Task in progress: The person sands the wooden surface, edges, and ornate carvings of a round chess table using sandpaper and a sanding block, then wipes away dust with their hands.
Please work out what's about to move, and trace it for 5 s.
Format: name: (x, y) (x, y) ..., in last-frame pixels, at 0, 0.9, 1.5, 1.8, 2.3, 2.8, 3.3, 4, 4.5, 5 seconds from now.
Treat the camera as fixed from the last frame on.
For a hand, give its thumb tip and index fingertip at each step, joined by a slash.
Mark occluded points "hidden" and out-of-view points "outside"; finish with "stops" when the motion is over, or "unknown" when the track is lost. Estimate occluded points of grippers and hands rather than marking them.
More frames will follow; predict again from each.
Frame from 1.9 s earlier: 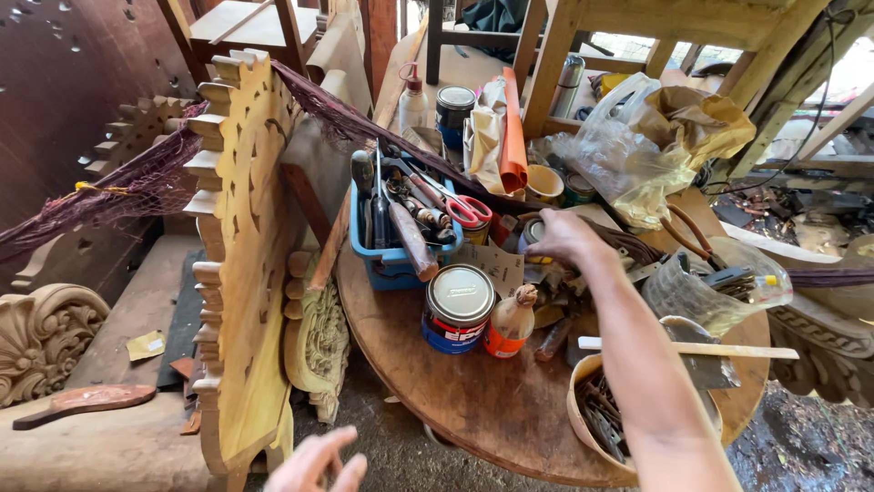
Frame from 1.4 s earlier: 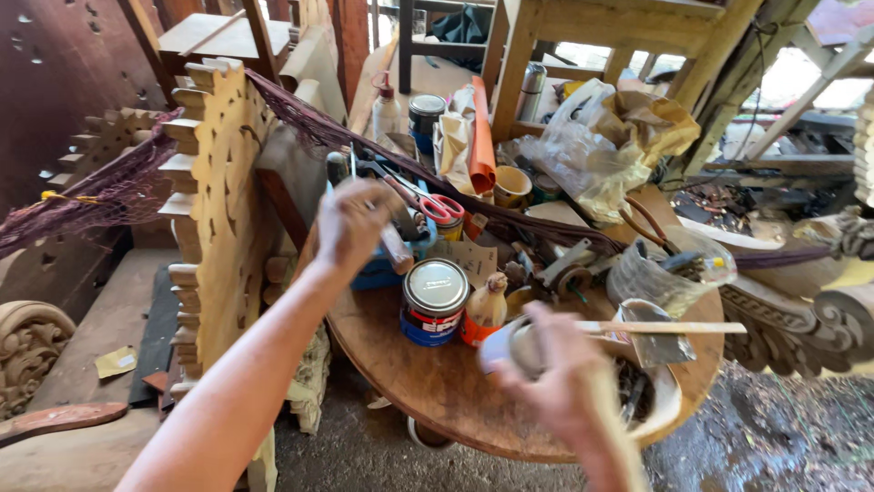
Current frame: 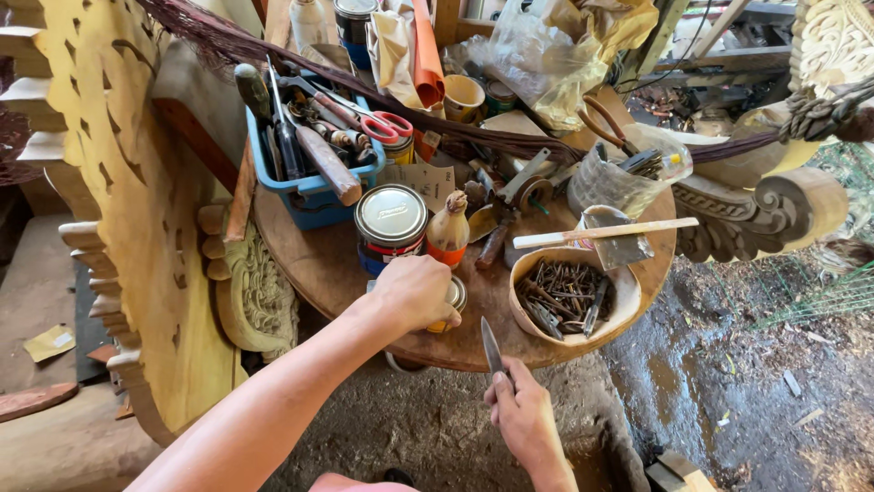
small yellow tin can: (441, 312) (456, 340) (344, 393) outside outside hidden hidden hidden hidden hidden
small round metal can lid: (449, 292) (413, 330) (310, 383) outside hidden hidden hidden hidden hidden hidden
pointed knife with dark handle: (496, 358) (484, 364) (400, 365) outside outside outside hidden hidden hidden hidden
dark brown piece of sandpaper: hidden (403, 402) (330, 464) outside outside outside hidden hidden hidden hidden
left hand: (454, 323)/(429, 305) (401, 339)/(415, 323) (335, 388)/(333, 345) outside outside unknown
right hand: (497, 376)/(490, 362) (486, 361)/(483, 362) (397, 381)/(393, 371) outside outside unknown

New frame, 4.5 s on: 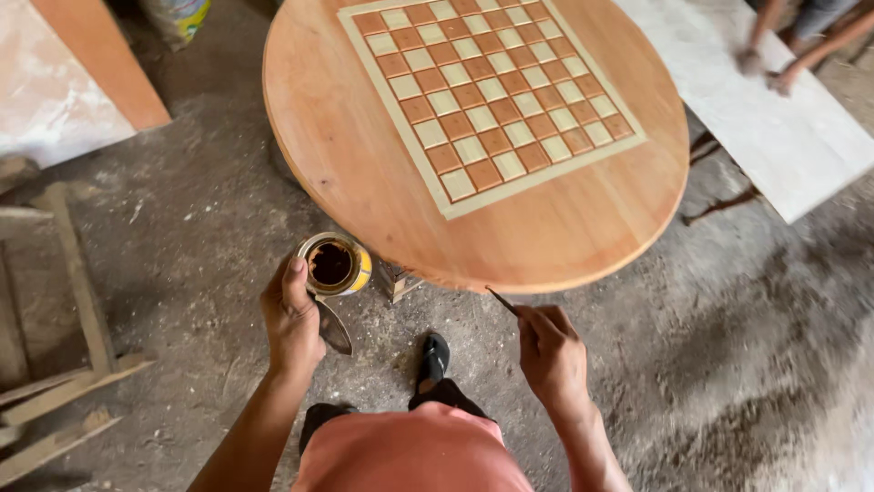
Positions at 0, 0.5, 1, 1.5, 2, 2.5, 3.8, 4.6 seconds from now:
small yellow tin can: (335, 265) (401, 224) (409, 225) (410, 222) (412, 222) (413, 223) (413, 228) (486, 228)
small round metal can lid: (315, 343) (350, 275) (379, 219) (378, 218) (381, 216) (382, 217) (388, 214) (464, 205)
pointed knife with dark handle: (515, 310) (518, 243) (514, 233) (511, 246) (510, 251) (523, 266) (496, 247) (553, 238)
dark brown piece of sandpaper: (332, 327) (399, 274) (400, 271) (399, 268) (399, 267) (401, 267) (396, 271) (458, 258)
left hand: (293, 264)/(317, 257) (373, 214)/(375, 207) (384, 214)/(381, 208) (386, 211)/(381, 204) (387, 209)/(383, 203) (389, 209)/(384, 202) (395, 211)/(389, 201) (477, 210)/(467, 189)
right hand: (526, 321)/(521, 310) (502, 244)/(489, 232) (502, 238)/(483, 226) (501, 247)/(482, 236) (495, 250)/(481, 242) (508, 266)/(495, 252) (498, 255)/(484, 242) (551, 252)/(536, 225)

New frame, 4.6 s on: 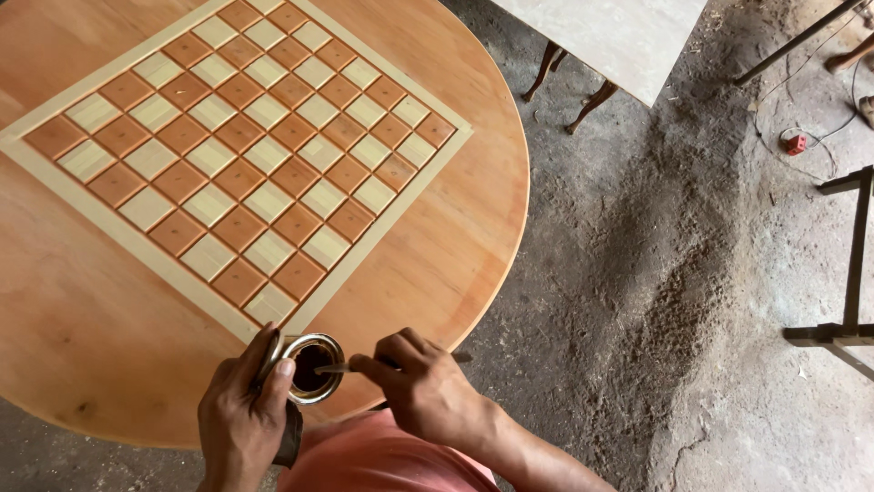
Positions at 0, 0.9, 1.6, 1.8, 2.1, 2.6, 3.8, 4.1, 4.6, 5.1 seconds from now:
small yellow tin can: (311, 368) (403, 294) (409, 294) (411, 296) (413, 293) (415, 296) (167, 446) outside outside outside
small round metal can lid: (269, 358) (381, 270) (387, 271) (390, 272) (390, 271) (391, 276) (101, 455) outside outside outside
pointed knife with dark handle: (382, 364) (563, 253) (526, 252) (519, 236) (510, 243) (494, 262) (204, 424) outside outside outside
dark brown piece of sandpaper: (288, 435) (381, 349) (385, 348) (385, 351) (386, 349) (388, 352) outside outside outside outside
left hand: (286, 359)/(267, 329) (378, 279)/(384, 266) (383, 281)/(386, 266) (384, 281)/(388, 266) (388, 277)/(388, 262) (391, 283)/(388, 266) (106, 460)/(123, 424) outside outside outside
right hand: (388, 380)/(354, 362) (544, 251)/(529, 240) (530, 260)/(517, 250) (523, 246)/(511, 235) (519, 255)/(503, 244) (494, 268)/(480, 262) (188, 378)/(190, 419) outside outside outside

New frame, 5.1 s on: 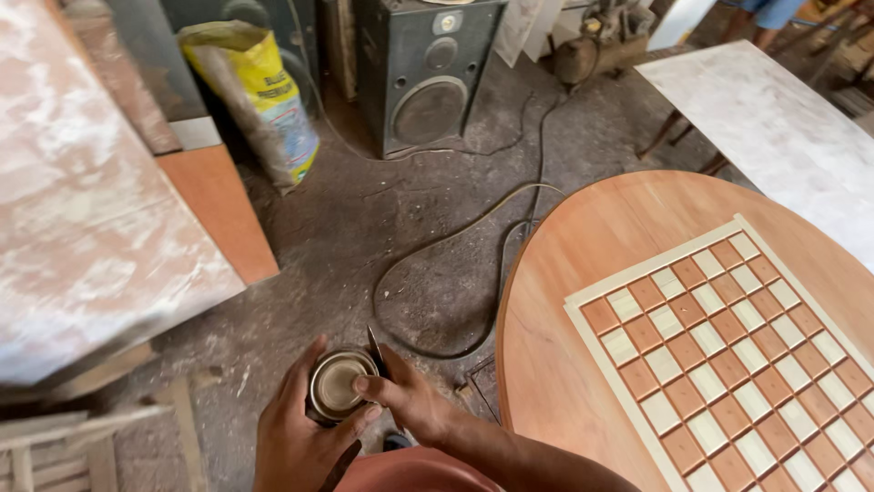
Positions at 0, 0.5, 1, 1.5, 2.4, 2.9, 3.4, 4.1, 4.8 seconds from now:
small yellow tin can: (343, 388) (313, 197) (352, 80) outside outside hidden hidden hidden hidden
small round metal can lid: (341, 383) (312, 191) (352, 74) outside outside hidden hidden hidden hidden
pointed knife with dark handle: (378, 358) (334, 173) (367, 58) outside outside hidden hidden hidden hidden
dark brown piece of sandpaper: (349, 404) (284, 233) (329, 112) outside outside (430, 17) (414, 118) (533, 155) (559, 202)
left hand: (376, 403)/(317, 329) (305, 183)/(312, 188) (345, 67)/(348, 76) outside outside (428, 14)/(433, 19) (420, 105)/(423, 111) (541, 149)/(546, 161) (571, 197)/(562, 204)
right hand: (354, 375)/(355, 364) (327, 181)/(346, 185) (355, 72)/(365, 88) outside outside (435, 19)/(440, 23) (418, 129)/(425, 134) (546, 158)/(554, 170) (633, 200)/(666, 202)

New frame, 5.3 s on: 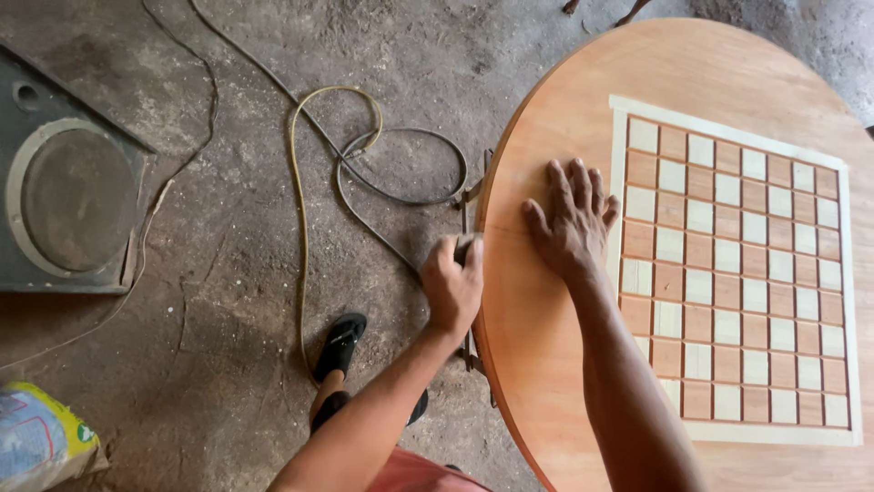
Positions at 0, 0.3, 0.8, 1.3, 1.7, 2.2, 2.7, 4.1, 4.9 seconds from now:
dark brown piece of sandpaper: (466, 247) (470, 194) (465, 213) (460, 197) (477, 154) (462, 214) (477, 153) (505, 88) (503, 99)
left hand: (475, 246)/(468, 253) (479, 195)/(471, 202) (477, 198)/(468, 200) (474, 195)/(467, 203) (484, 154)/(479, 165) (476, 180)/(465, 192) (487, 154)/(479, 160) (521, 82)/(512, 86) (527, 81)/(529, 90)
right hand: (527, 204)/(557, 164) (522, 210)/(553, 170) (518, 211)/(550, 168) (522, 212)/(552, 172) (522, 214)/(553, 172) (516, 214)/(548, 170) (522, 213)/(555, 170) (533, 187)/(567, 161) (542, 187)/(583, 161)

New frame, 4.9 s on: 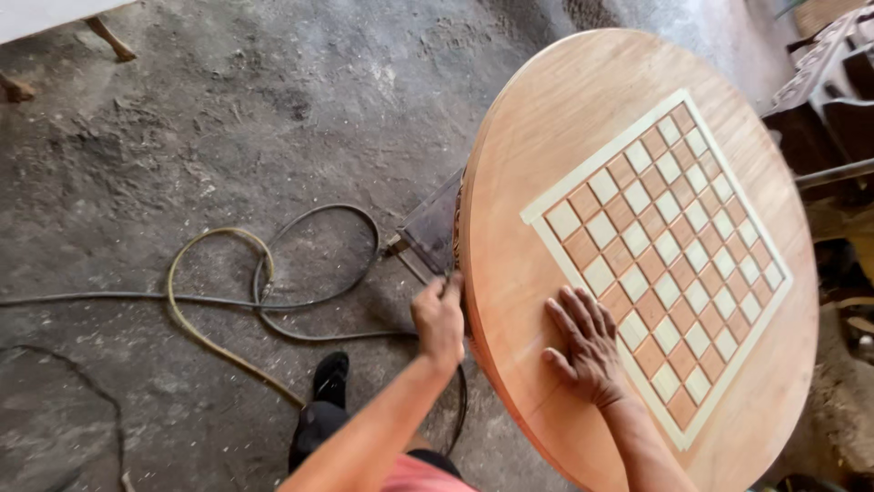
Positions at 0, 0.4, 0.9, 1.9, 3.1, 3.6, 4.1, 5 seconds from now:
dark brown piece of sandpaper: (448, 287) (440, 240) (453, 196) (499, 251) (464, 178) (470, 145) (459, 173) (465, 185)
left hand: (454, 255)/(461, 260) (448, 238)/(449, 240) (459, 191)/(451, 202) (455, 227)/(467, 220) (471, 170)/(480, 197) (465, 163)/(479, 181) (468, 154)/(477, 174) (471, 154)/(480, 180)
right hand: (544, 347)/(554, 298) (542, 349)/(550, 302) (541, 344)/(550, 297) (494, 253)/(493, 239) (465, 172)/(468, 175) (468, 142)/(472, 145) (465, 154)/(468, 161) (466, 176)/(470, 185)

